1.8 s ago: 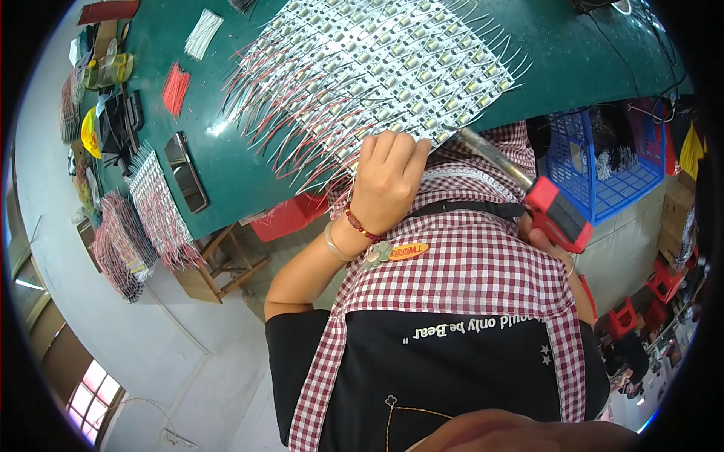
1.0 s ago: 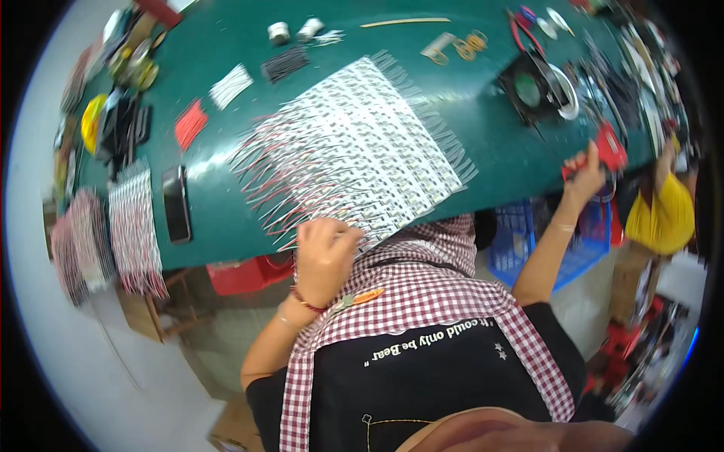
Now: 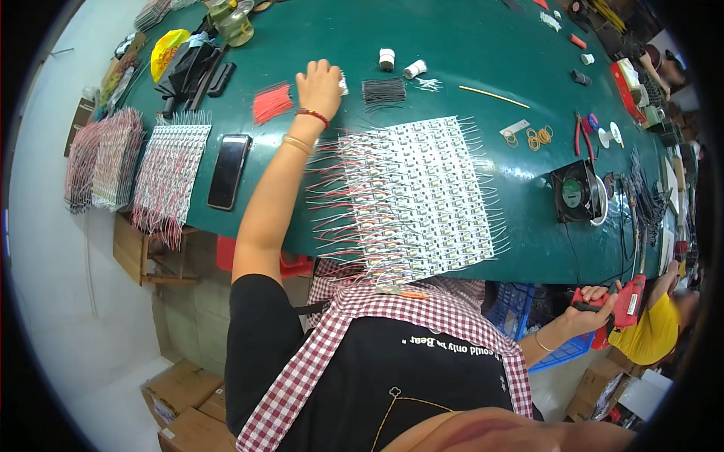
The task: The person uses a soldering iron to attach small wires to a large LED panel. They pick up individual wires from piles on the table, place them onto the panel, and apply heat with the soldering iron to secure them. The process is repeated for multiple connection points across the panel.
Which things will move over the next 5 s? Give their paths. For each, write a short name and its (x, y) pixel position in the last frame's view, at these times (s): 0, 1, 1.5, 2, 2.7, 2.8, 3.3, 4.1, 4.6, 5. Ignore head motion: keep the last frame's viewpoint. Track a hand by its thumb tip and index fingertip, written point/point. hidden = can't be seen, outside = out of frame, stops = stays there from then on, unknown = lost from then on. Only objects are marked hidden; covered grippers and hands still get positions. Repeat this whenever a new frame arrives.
red soldering gun: (630, 296) (637, 285) (641, 274) (643, 260) (469, 143) (468, 145) (465, 152) (537, 169) (481, 162) (483, 175)
small bunch of white wires: hidden (333, 70) (326, 103) (318, 113) (443, 182) (446, 184) (441, 187) (320, 79) (451, 192) (452, 208)
left hand: (342, 91)/(341, 79) (325, 75)/(329, 73) (322, 105)/(332, 101) (317, 118)/(325, 113) (440, 190)/(442, 193) (441, 194)/(443, 198) (434, 195)/(436, 196) (328, 94)/(326, 94) (439, 198)/(438, 196) (444, 217)/(445, 217)
right hand: (617, 295)/(620, 281) (625, 284)/(627, 268) (626, 276)/(627, 256) (626, 267)/(626, 242) (450, 188)/(459, 161) (448, 191)/(456, 162) (446, 191)/(455, 173) (502, 199)/(512, 177) (455, 201)/(464, 192) (455, 215)/(466, 200)

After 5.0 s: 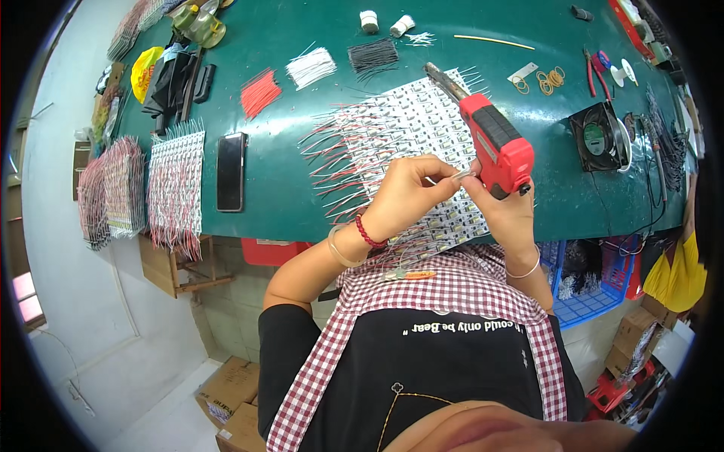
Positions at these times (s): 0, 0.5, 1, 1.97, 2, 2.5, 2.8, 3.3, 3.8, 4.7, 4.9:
red soldering gun: (490, 136) (490, 135) (503, 125) (465, 121) (464, 122) (466, 121) (479, 119) (488, 123) (481, 138) (495, 140) (498, 143)
small bunch of white wires: (462, 174) (454, 171) (446, 160) (390, 100) (390, 100) (390, 99) (390, 98) (389, 96) (394, 110) stops
left hand: (454, 184)/(456, 182) (446, 178)/(446, 171) (428, 156)/(432, 149) (376, 110)/(388, 102) (376, 110)/(388, 102) (378, 111)/(389, 102) (377, 113)/(390, 104) (377, 112)/(389, 101) (383, 128)/(397, 114) (389, 125)/(396, 118) (388, 125)/(396, 115)
right hand: (465, 182)/(475, 164) (464, 178)/(474, 165) (481, 163)/(483, 154) (455, 150)/(463, 156) (454, 150)/(462, 156) (455, 151)/(463, 154) (464, 150)/(470, 153) (476, 154)/(478, 154) (469, 168)/(474, 170) (478, 172)/(481, 176) (485, 175)/(485, 179)

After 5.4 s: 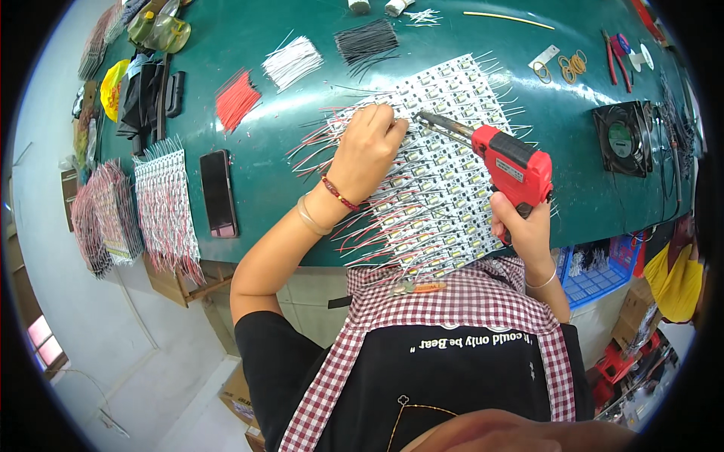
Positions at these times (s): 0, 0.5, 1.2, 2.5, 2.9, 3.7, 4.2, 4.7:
red soldering gun: (507, 159) (508, 162) (512, 161) (516, 174) (507, 180) (511, 181) (517, 181) (526, 187)
small bunch of white wires: (402, 116) (404, 115) (405, 115) (406, 129) stops
left hand: (390, 138)/(404, 122) (389, 139)/(404, 124) (394, 137)/(406, 124) (393, 148)/(410, 134) (397, 148)/(411, 136) (397, 148)/(409, 136) (398, 149)/(409, 136) (395, 154)/(411, 138)
right hand: (492, 195)/(494, 194) (491, 199)/(494, 192) (495, 198)/(498, 193) (504, 207)/(502, 206) (491, 212)/(495, 201) (491, 213)/(496, 201) (503, 211)/(498, 209) (509, 218)/(505, 200)

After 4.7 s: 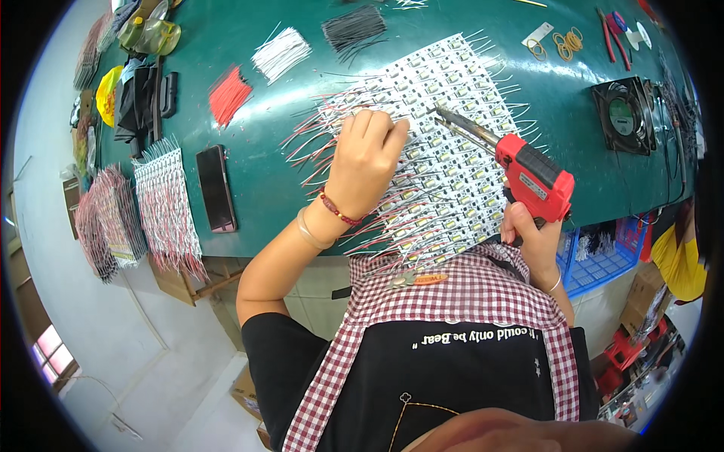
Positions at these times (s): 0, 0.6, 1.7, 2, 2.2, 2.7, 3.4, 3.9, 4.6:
red soldering gun: (528, 172) (512, 185) (521, 184) (521, 184) (527, 184) (522, 199) (523, 204) (533, 213) (519, 218)
small bunch of white wires: (402, 118) (409, 128) (411, 127) (410, 125) (383, 132) (412, 142) (416, 142) (421, 158) (416, 155)
left hand: (390, 142)/(405, 124) (401, 148)/(412, 134) (401, 150)/(413, 137) (396, 145)/(409, 138) (371, 152)/(384, 145) (399, 161)/(417, 148) (403, 160)/(417, 149) (410, 181)/(427, 163) (408, 175)/(418, 161)
right hand: (511, 205)/(507, 186) (494, 216)/(501, 203) (502, 215)/(505, 208) (508, 212)/(506, 218) (512, 213)/(508, 211) (503, 230)/(505, 218) (507, 231)/(505, 227) (514, 238)/(511, 242) (502, 244)/(501, 242)

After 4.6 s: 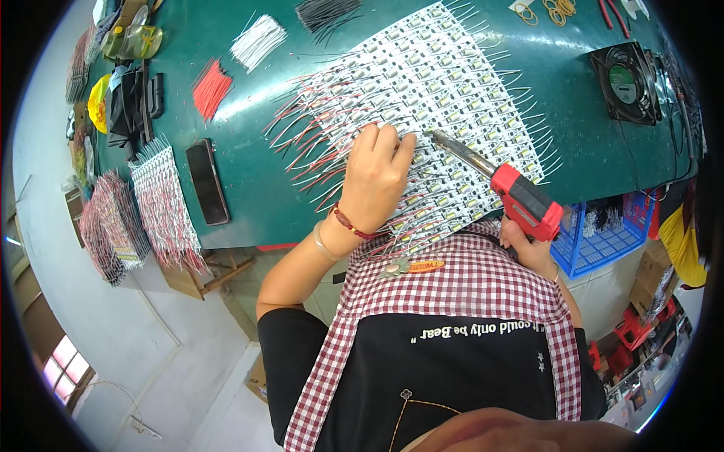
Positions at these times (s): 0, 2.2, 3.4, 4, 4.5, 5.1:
red soldering gun: (521, 197) (519, 208) (534, 216) (523, 220) stops
small bunch of white wires: (407, 133) (412, 143) (415, 151) (419, 155) stops
left hand: (399, 155)/(409, 139) (405, 159)/(420, 148) (413, 165)/(420, 161) (410, 175)/(424, 162) stops
right hand: (504, 224)/(503, 221) (500, 236)/(499, 225) (514, 242)/(512, 238) (504, 242)/(505, 238) stops

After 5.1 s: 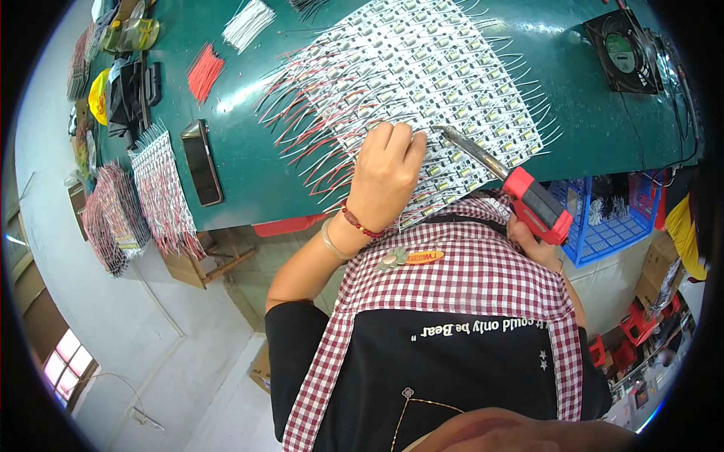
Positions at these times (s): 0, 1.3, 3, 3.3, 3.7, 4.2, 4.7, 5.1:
red soldering gun: (532, 201) (536, 216) (543, 227) (536, 228) (546, 228) (550, 231) (538, 239) (539, 242)
small bunch of white wires: (417, 131) (423, 146) (432, 157) (435, 157) (436, 156) (415, 178) (441, 170) (441, 170)
left hand: (408, 151)/(423, 136) (415, 164)/(431, 150) (426, 172)/(442, 164) (428, 172)/(444, 163) (428, 173)/(444, 163) (407, 192)/(426, 181) (433, 183)/(449, 176) (434, 183)/(449, 176)
right hand: (508, 227)/(508, 221) (514, 241)/(515, 233) (519, 254)/(519, 245) (517, 251)/(518, 239) (520, 251)/(520, 242) (523, 252)/(520, 246) (515, 262)/(516, 254) (516, 262)/(518, 251)

